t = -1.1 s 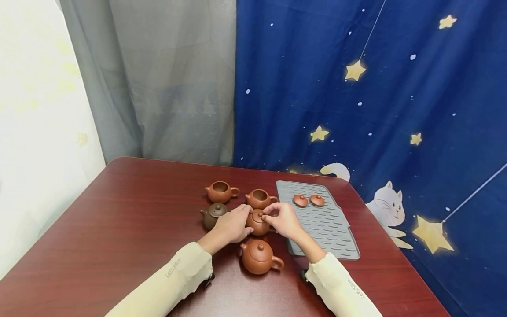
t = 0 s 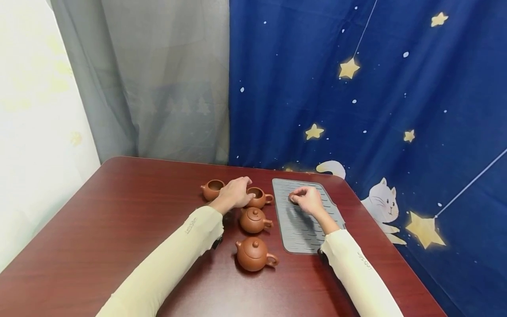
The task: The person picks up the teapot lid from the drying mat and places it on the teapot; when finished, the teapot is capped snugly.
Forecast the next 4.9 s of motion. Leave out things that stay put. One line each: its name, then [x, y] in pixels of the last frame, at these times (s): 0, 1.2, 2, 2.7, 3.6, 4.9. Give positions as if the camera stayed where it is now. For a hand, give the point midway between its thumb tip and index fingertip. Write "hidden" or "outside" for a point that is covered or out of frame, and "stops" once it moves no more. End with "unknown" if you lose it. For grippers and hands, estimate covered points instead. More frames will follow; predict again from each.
reddish-brown clay teapot lid: [293, 198] [294, 198] [287, 198] [277, 194] [266, 189] [254, 190]
right hand: [287, 197] [292, 195] [285, 194] [275, 191] [264, 187] [253, 187]

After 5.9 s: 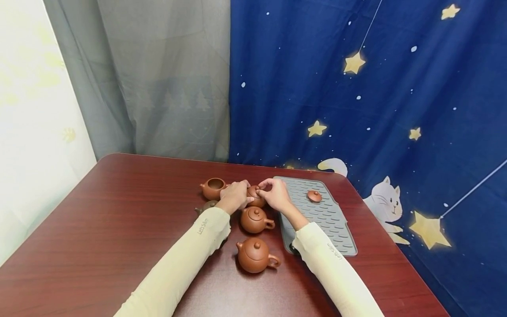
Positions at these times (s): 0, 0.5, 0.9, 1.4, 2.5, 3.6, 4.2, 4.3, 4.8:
reddish-brown clay teapot lid: [314, 195] [314, 195] [314, 195] hidden [312, 195] [288, 185] [273, 182] [268, 182] [258, 179]
left hand: [247, 194] [244, 193] [248, 195] [255, 213] [254, 212] [237, 190] [218, 182] [216, 182] [208, 182]
right hand: [253, 190] [261, 192] [272, 194] [297, 188] [310, 194] [287, 181] [271, 180] [268, 179] [257, 176]

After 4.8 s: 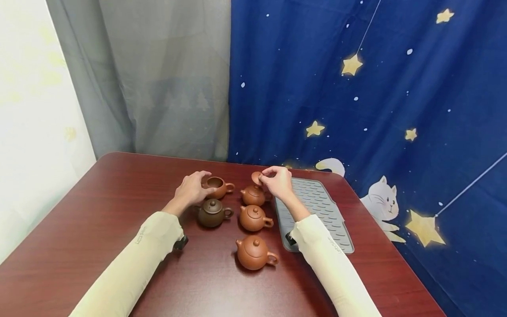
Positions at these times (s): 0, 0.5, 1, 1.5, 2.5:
reddish-brown clay teapot lid: [257, 178] [243, 179] [230, 180] [220, 178] [213, 181]
right hand: [256, 175] [242, 177] [228, 178] [219, 176] [211, 179]

